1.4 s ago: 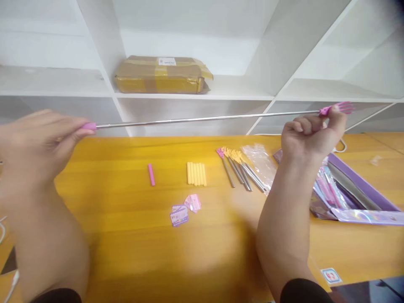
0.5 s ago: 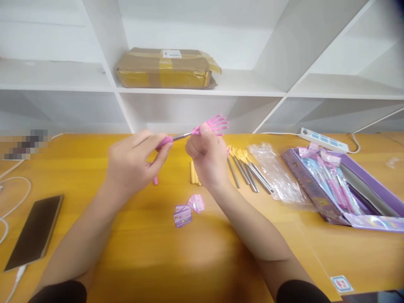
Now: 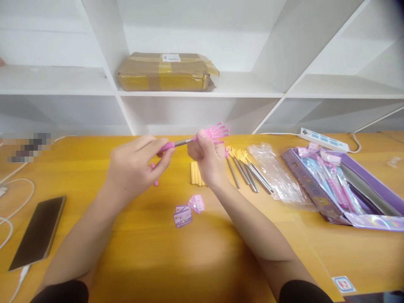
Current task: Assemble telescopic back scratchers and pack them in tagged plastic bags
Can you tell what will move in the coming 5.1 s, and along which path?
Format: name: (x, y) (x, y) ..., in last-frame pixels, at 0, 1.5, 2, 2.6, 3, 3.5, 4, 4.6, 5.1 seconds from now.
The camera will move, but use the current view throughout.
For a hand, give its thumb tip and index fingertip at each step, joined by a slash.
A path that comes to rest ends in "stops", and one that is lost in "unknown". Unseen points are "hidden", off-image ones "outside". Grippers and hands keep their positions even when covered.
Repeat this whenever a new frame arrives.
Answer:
pink telescopic back scratcher: (183, 143) (212, 124) (210, 121) (210, 121) (211, 121) (187, 147) (160, 165) (166, 175) (167, 175)
clear plastic bag: (275, 173) (275, 173) (275, 173) (275, 173) (275, 173) (275, 173) (275, 173) (275, 173) (241, 185)
left hand: (167, 151)/(169, 153) (117, 130)/(119, 129) (119, 127)/(119, 124) (120, 125)/(122, 123) (120, 125)/(121, 123) (176, 149)/(177, 148) (158, 169)/(160, 167) (160, 181)/(156, 182) (162, 182)/(159, 180)
right hand: (200, 127)/(207, 152) (295, 116)/(299, 122) (288, 119)/(294, 125) (289, 119)/(292, 126) (295, 118)/(292, 126) unknown

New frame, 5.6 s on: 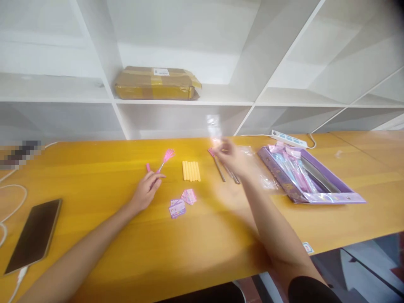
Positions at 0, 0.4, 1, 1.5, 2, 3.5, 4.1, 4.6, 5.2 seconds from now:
pink telescopic back scratcher: (159, 170) (163, 192) (199, 167) (193, 189) (193, 190) (188, 189) (186, 192) (175, 186) (173, 190)
clear plastic bag: (183, 164) (148, 172) (142, 173) (150, 173) (147, 170) (147, 170) (145, 170) (151, 167) (158, 172)
left hand: (160, 180)/(165, 179) (172, 192)/(171, 194) (163, 185)/(164, 186) (168, 187)/(161, 175) (160, 180)/(153, 177) (164, 183)/(157, 181) (170, 192)/(162, 185) (163, 180)/(157, 179) (171, 190)/(167, 190)

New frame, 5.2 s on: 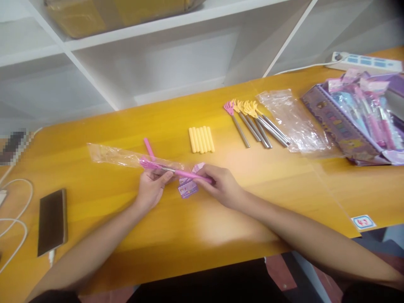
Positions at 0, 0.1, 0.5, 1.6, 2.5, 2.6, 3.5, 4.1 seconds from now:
pink telescopic back scratcher: (175, 171) (173, 170) (167, 166) (157, 167) (159, 165) (159, 166) (164, 166) (166, 168)
clear plastic bag: (136, 159) (134, 157) (140, 158) (153, 163) (158, 164) (158, 164) (159, 160) (158, 159)
left hand: (172, 172)/(168, 170) (170, 170)/(166, 170) (163, 165)/(158, 166) (183, 185)/(181, 184) (178, 179)/(178, 178) (178, 179)/(178, 179) (185, 184)/(183, 180) (190, 200)/(188, 189)
right hand: (195, 180)/(197, 182) (195, 180)/(196, 180) (200, 181)/(196, 177) (194, 195)/(192, 179) (195, 195)/(190, 178) (194, 195)/(190, 178) (198, 197)/(191, 196) (193, 193)/(191, 184)

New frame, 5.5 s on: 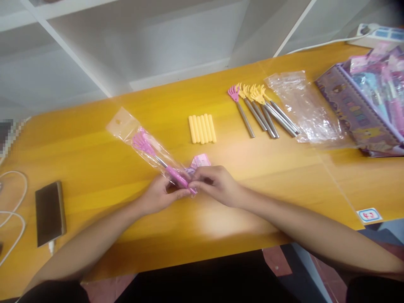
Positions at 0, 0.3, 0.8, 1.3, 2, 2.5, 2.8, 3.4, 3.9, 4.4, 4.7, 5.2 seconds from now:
pink telescopic back scratcher: (163, 164) (164, 162) (166, 161) (169, 161) (169, 158) (168, 189) (172, 197) (182, 211) (188, 225) (190, 228) (191, 230) (193, 236)
clear plastic bag: (153, 152) (154, 150) (159, 150) (161, 147) (161, 145) (163, 182) (169, 191) (182, 207) (188, 220) (190, 225) (191, 226) (193, 228)
pink paper tag: (201, 161) (201, 161) (201, 161) (201, 161) (201, 161) (201, 161) (196, 162) (203, 162) (177, 188) (183, 183) (188, 187) (198, 160)
left hand: (191, 193)/(190, 188) (189, 191)/(189, 186) (187, 190)/(188, 186) (184, 191)/(188, 183) (184, 189)/(186, 181) (149, 155)/(152, 151) (153, 153)/(154, 154) (168, 165)/(164, 167) (176, 173)/(173, 185) (184, 188)/(184, 184) (189, 201)/(192, 171) (191, 205)/(189, 176)
right hand: (189, 186)/(194, 189) (189, 179)/(194, 190) (191, 178)/(194, 189) (192, 186)/(193, 192) (194, 183)/(198, 192) (193, 215)/(198, 217) (204, 166)/(204, 168) (206, 157)/(211, 156) (199, 195)/(190, 194) (199, 188)/(192, 190) (199, 191)/(194, 195) (203, 160)/(203, 155)

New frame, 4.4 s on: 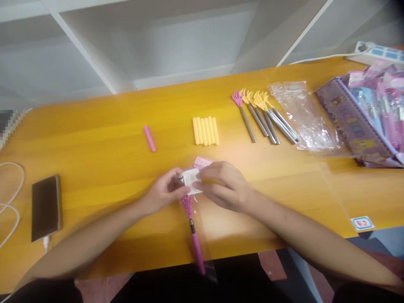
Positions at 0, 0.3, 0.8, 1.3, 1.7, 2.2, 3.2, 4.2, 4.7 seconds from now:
pink telescopic back scratcher: (192, 227) (193, 229) (195, 235) (200, 233) (200, 233) (200, 233) (206, 235) (203, 236) (199, 234)
clear plastic bag: (193, 224) (194, 226) (196, 227) (201, 228) (201, 228) (201, 228) (206, 230) (203, 230) (200, 228)
pink paper tag: (192, 181) (195, 185) (206, 160) (209, 162) (201, 166) (199, 171) (198, 182) (197, 182) (194, 179)
left hand: (187, 187)/(186, 183) (191, 201)/(194, 171) (193, 205)/(192, 176) (190, 203)/(197, 171) (177, 192)/(198, 170) (174, 189)/(201, 170) (177, 186)/(200, 167) (186, 189)/(189, 155) (192, 186)/(198, 182)
right hand: (202, 188)/(195, 190) (202, 191)/(197, 194) (207, 161)/(207, 155) (209, 165)/(214, 157) (205, 169)/(205, 160) (211, 169)/(197, 164) (207, 183)/(196, 177) (202, 170)/(202, 159) (202, 179)/(198, 180)

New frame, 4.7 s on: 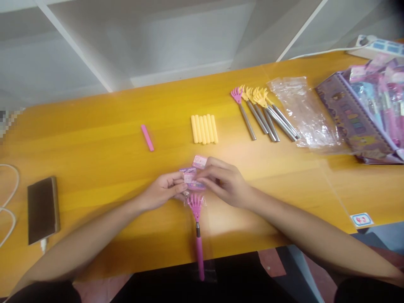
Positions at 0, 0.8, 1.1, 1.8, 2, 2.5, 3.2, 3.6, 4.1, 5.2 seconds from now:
pink telescopic back scratcher: (198, 235) (198, 238) (197, 238) (193, 246) (192, 252) (305, 201) (394, 102) outside outside outside
clear plastic bag: (199, 229) (198, 232) (197, 233) (193, 241) (193, 247) (303, 192) (393, 99) (403, 98) outside outside
pink paper tag: (193, 179) (189, 181) (190, 182) (186, 196) (184, 196) (306, 127) (396, 69) (400, 72) outside outside
metal rod with pink claw: (244, 114) (244, 114) (244, 114) (244, 114) (244, 114) (244, 114) (244, 114) (244, 114) (244, 114) (254, 104)
left hand: (190, 186)/(197, 182) (190, 189)/(193, 180) (191, 187)/(188, 185) (188, 200)/(193, 195) (189, 211)/(193, 196) (191, 202)/(202, 199) (192, 204)/(200, 203) (196, 212)/(194, 215) (196, 217)/(186, 213) (149, 148)/(148, 149)
right hand: (201, 179)/(196, 179) (197, 195)/(200, 192) (190, 187)/(191, 174) (203, 185)/(194, 183) (202, 211)/(198, 208) (308, 203)/(290, 201) (371, 112)/(386, 109) outside/(398, 112) (278, 112)/(270, 114) (253, 126)/(248, 121)

